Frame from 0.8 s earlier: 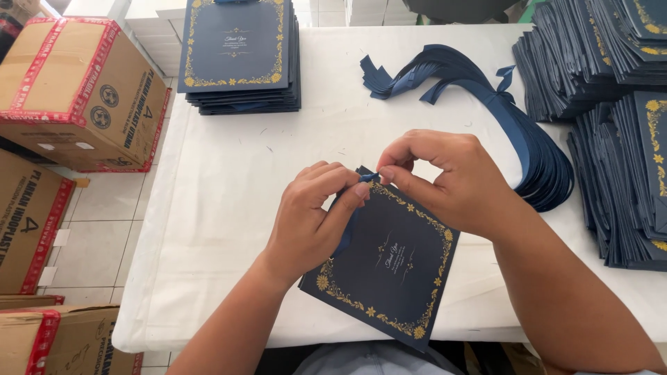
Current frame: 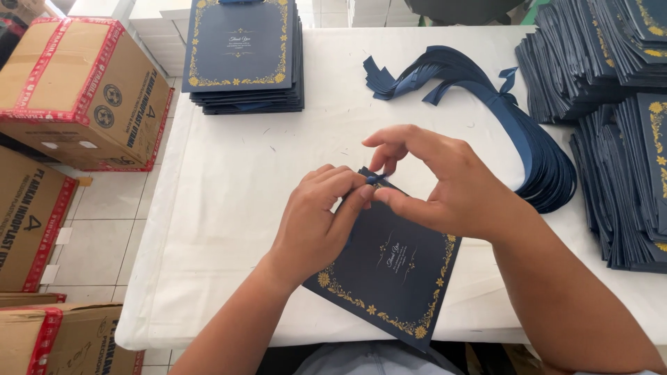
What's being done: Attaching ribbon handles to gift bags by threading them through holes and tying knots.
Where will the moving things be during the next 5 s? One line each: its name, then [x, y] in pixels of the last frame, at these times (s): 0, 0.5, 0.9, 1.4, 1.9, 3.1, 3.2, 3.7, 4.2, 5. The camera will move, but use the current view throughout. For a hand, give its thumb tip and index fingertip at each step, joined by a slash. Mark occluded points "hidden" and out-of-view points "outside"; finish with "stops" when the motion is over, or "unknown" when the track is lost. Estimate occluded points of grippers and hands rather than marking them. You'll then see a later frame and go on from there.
navy gift bag with gold floral border: [386, 258] [389, 255] [388, 256] [390, 265] [381, 224] [385, 184] [384, 181] [390, 197] [382, 196] [375, 169]
navy satin ribbon handle: [370, 180] [365, 193] [370, 191] [334, 192] [382, 141] [378, 230] [377, 231] [360, 220] [355, 221] [379, 126]
left hand: [368, 185]/[364, 209] [362, 188]/[370, 202] [363, 191]/[373, 205] [328, 167]/[316, 129] [353, 207]/[350, 193] [362, 258]/[362, 219] [359, 254]/[359, 229] [354, 248]/[345, 204] [351, 245]/[344, 196] [336, 139]/[338, 146]
right hand: [379, 193]/[367, 144] [368, 190]/[373, 188] [382, 192]/[379, 189] [354, 228]/[354, 194] [404, 152]/[406, 163] [359, 256]/[373, 230] [360, 257]/[375, 232] [373, 279]/[361, 213] [362, 272]/[373, 197] [408, 173]/[411, 163]

